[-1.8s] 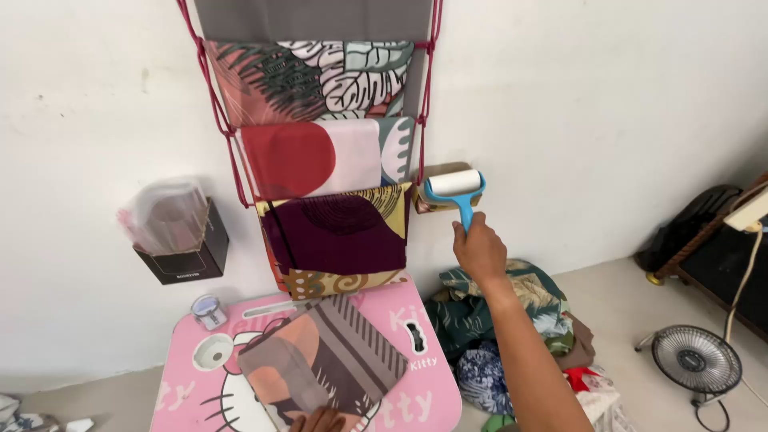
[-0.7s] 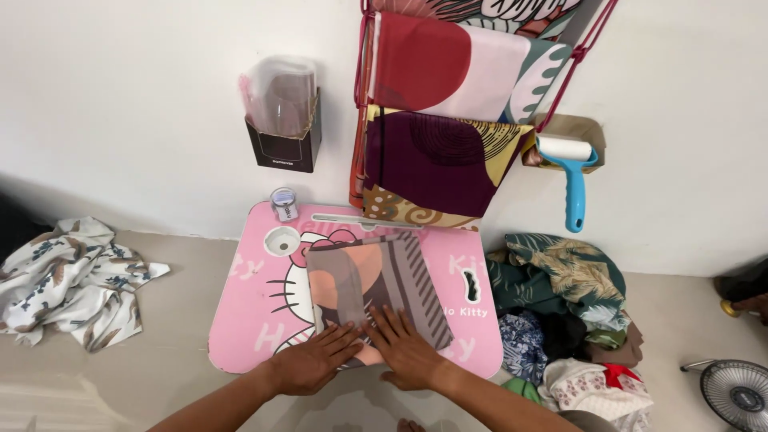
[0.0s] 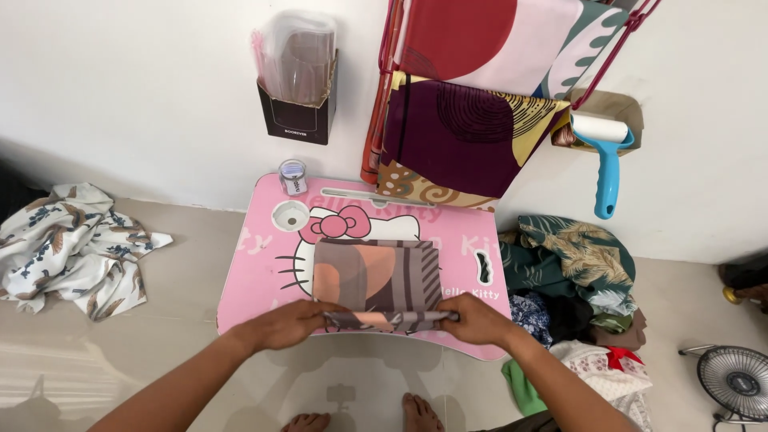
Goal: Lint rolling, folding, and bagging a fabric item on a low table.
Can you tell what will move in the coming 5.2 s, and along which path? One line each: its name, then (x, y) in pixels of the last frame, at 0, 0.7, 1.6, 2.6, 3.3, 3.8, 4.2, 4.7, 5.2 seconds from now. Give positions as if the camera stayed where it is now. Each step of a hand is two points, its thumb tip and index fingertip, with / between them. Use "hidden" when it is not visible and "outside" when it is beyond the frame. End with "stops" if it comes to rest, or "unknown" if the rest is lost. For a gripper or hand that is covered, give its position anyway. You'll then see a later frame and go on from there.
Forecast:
grey and brown patterned fabric: (377, 286) (380, 259) (387, 272) (376, 278) (377, 281) (375, 279) (376, 283) (379, 293) (400, 248)
left hand: (323, 317)/(348, 314) (344, 250)/(346, 260) (341, 271)/(331, 277) (336, 285)/(314, 251) (331, 293)/(306, 255) (361, 296)/(356, 258) (342, 281)/(345, 246) (342, 286)/(339, 270) (348, 261)/(356, 250)
right hand: (440, 324)/(439, 327) (426, 238)/(425, 245) (441, 273)/(443, 276) (431, 270)/(440, 259) (426, 272)/(441, 256) (398, 286)/(404, 250) (411, 278)/(411, 246) (413, 288)/(414, 272) (446, 270)/(440, 252)

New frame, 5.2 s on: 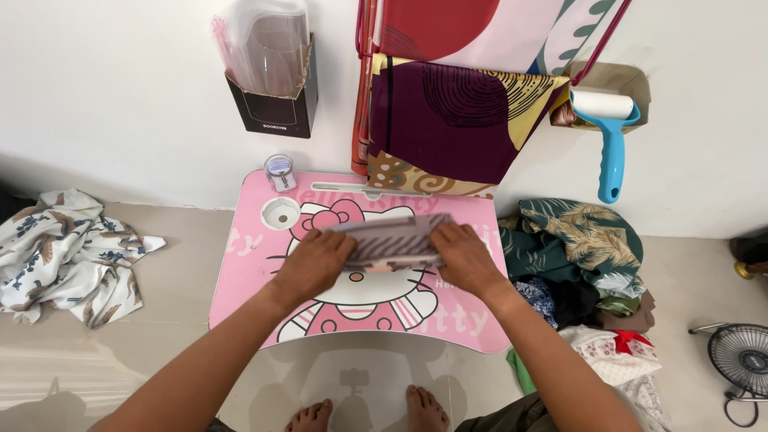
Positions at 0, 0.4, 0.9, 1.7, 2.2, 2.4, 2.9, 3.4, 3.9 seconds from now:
grey and brown patterned fabric: (394, 244) (386, 257) (398, 256) (386, 251) (393, 254) (399, 254) (388, 258) (384, 244) (364, 263)
blue lint roller: (608, 126) (608, 126) (608, 126) (608, 126) (608, 126) (615, 114) (730, 140) (416, 285) (366, 203)
left hand: (340, 260)/(348, 248) (338, 298)/(341, 284) (380, 331)/(387, 294) (409, 365)/(419, 313) (427, 328)/(435, 308) (434, 332)/(445, 311) (434, 324)/(443, 308) (447, 341)/(454, 305) (438, 366)/(451, 327)
right hand: (443, 264)/(436, 246) (438, 285)/(434, 269) (421, 254)/(427, 251) (430, 319)/(424, 277) (609, 155)/(666, 139) (607, 144)/(637, 119) (700, 206)/(735, 176) (431, 314)/(427, 286) (379, 226)/(373, 202)

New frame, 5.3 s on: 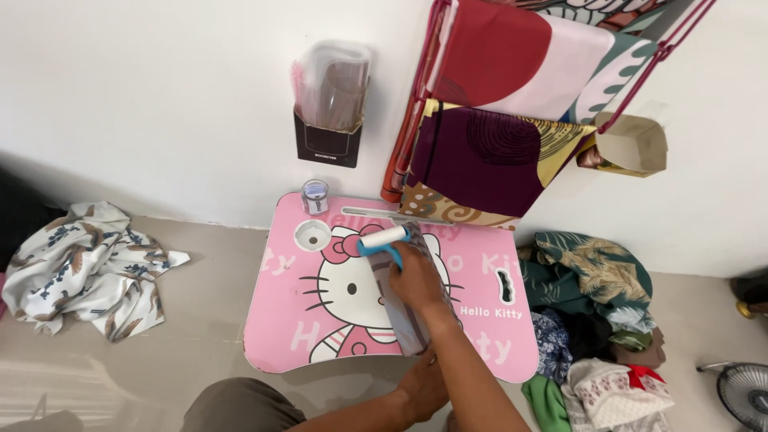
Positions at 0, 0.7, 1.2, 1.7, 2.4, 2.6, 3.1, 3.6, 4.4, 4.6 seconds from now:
grey and brown patterned fabric: (400, 294) (412, 287) (412, 287) (411, 277) (415, 286) (423, 291) (427, 299) (433, 304) (450, 292) (449, 297)
blue lint roller: (385, 245) (460, 337) (462, 331) (695, 163) (639, 173) stops
left hand: (435, 402)/(466, 375) outside/(480, 415) (453, 405)/(467, 391) (462, 336)/(472, 319) (440, 353)/(454, 340) (437, 356)/(452, 348) (437, 363)/(465, 349) (437, 377)/(463, 365) (470, 316)/(484, 276) (455, 302)/(446, 270)
right hand: (397, 266)/(392, 245) (476, 360)/(472, 337) (478, 352)/(471, 329) (675, 201)/(699, 180) (647, 192)/(703, 177) (682, 250)/(715, 246) (485, 332)/(465, 281) (457, 350)/(435, 319) (450, 329)/(453, 334) (448, 319)/(444, 322)

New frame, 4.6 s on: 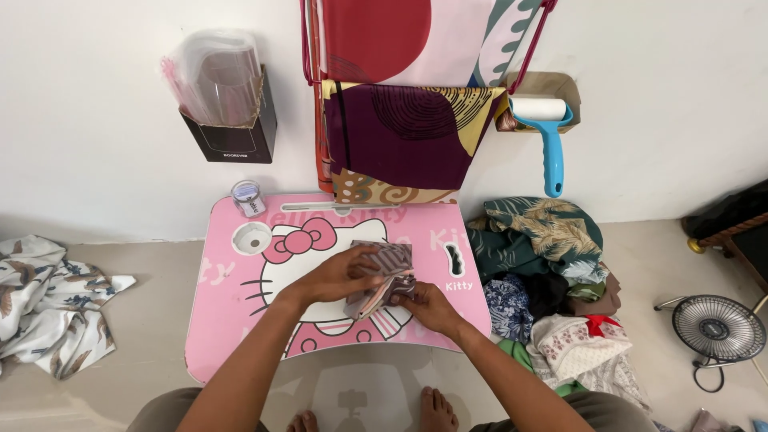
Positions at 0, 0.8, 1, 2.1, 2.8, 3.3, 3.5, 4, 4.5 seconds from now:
left hand: (382, 282)/(378, 251) (360, 288)/(352, 300) (359, 281)/(356, 294) (358, 273)/(349, 268) (366, 275)/(362, 261) (383, 289)/(370, 258) (383, 289)/(370, 258) (410, 318)/(419, 297) (410, 308)/(410, 301)
right hand: (389, 299)/(386, 303) (391, 288)/(398, 298) (398, 280)/(401, 293) (404, 273)/(417, 274) (403, 272)/(421, 255) (382, 283)/(388, 250) (387, 279)/(395, 246) (463, 258)/(457, 253) (536, 168)/(576, 153)

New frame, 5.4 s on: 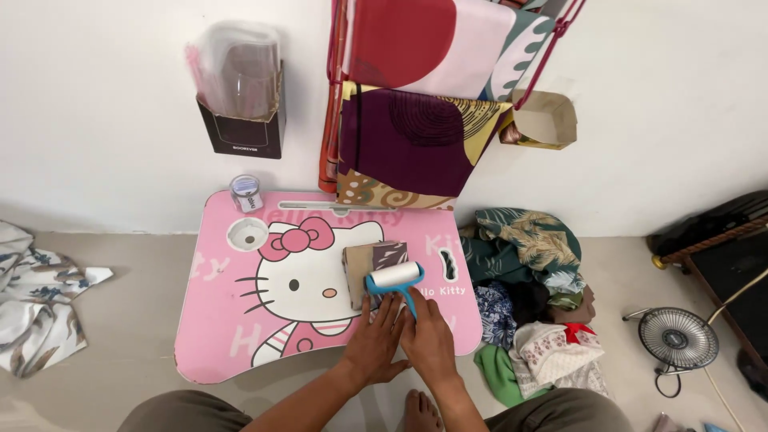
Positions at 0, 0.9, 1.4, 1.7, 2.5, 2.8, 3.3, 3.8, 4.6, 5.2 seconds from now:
blue lint roller: (397, 283) (357, 262) (408, 285) (399, 249) (361, 254) (357, 254) (389, 275) (417, 251) (543, 134) (549, 146)
left hand: (416, 364)/(407, 308) (399, 346)/(405, 306) (404, 362)/(402, 308) (402, 362)/(405, 308) (406, 360)/(404, 310) (390, 330)/(399, 297) (392, 327)/(401, 301) (399, 317)/(397, 314) (401, 314)/(397, 313) (403, 366)/(410, 364)
right hand: (409, 313)/(410, 289) (368, 291)/(365, 265) (416, 312)/(421, 289) (409, 272)/(413, 253) (369, 283)/(373, 257) (364, 285)/(367, 259) (397, 299)/(401, 280) (424, 280)/(429, 260) (540, 158)/(556, 141) (518, 256)/(498, 256)

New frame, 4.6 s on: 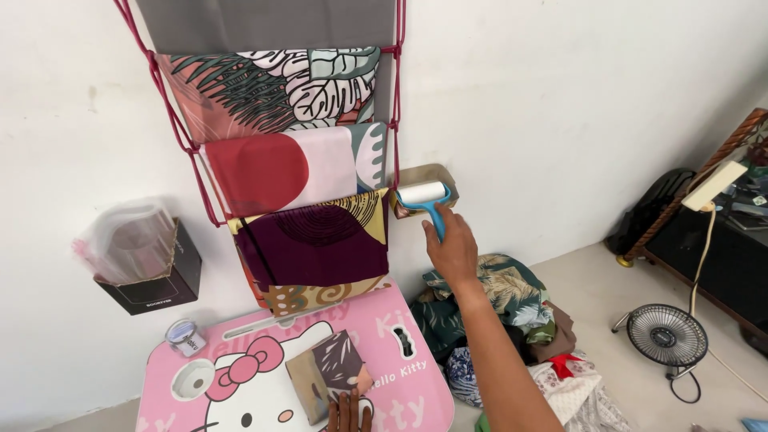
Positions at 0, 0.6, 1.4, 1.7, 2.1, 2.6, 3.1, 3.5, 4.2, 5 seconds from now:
left hand: (371, 408)/(367, 409) outside (233, 389)/(235, 378) (233, 374)/(234, 362) (200, 345)/(204, 347) (183, 335)/(186, 336) (182, 331)/(185, 329) (175, 333)/(188, 330) (168, 335)/(172, 329) (313, 341)/(314, 331)
right hand: (426, 223)/(437, 204) (435, 318)/(416, 325) (354, 369)/(357, 360) (347, 379)/(343, 346) (342, 382)/(333, 339) (338, 380)/(330, 338) (339, 380)/(331, 338) (339, 381)/(330, 340) (345, 375)/(337, 328) (333, 330)/(334, 332)

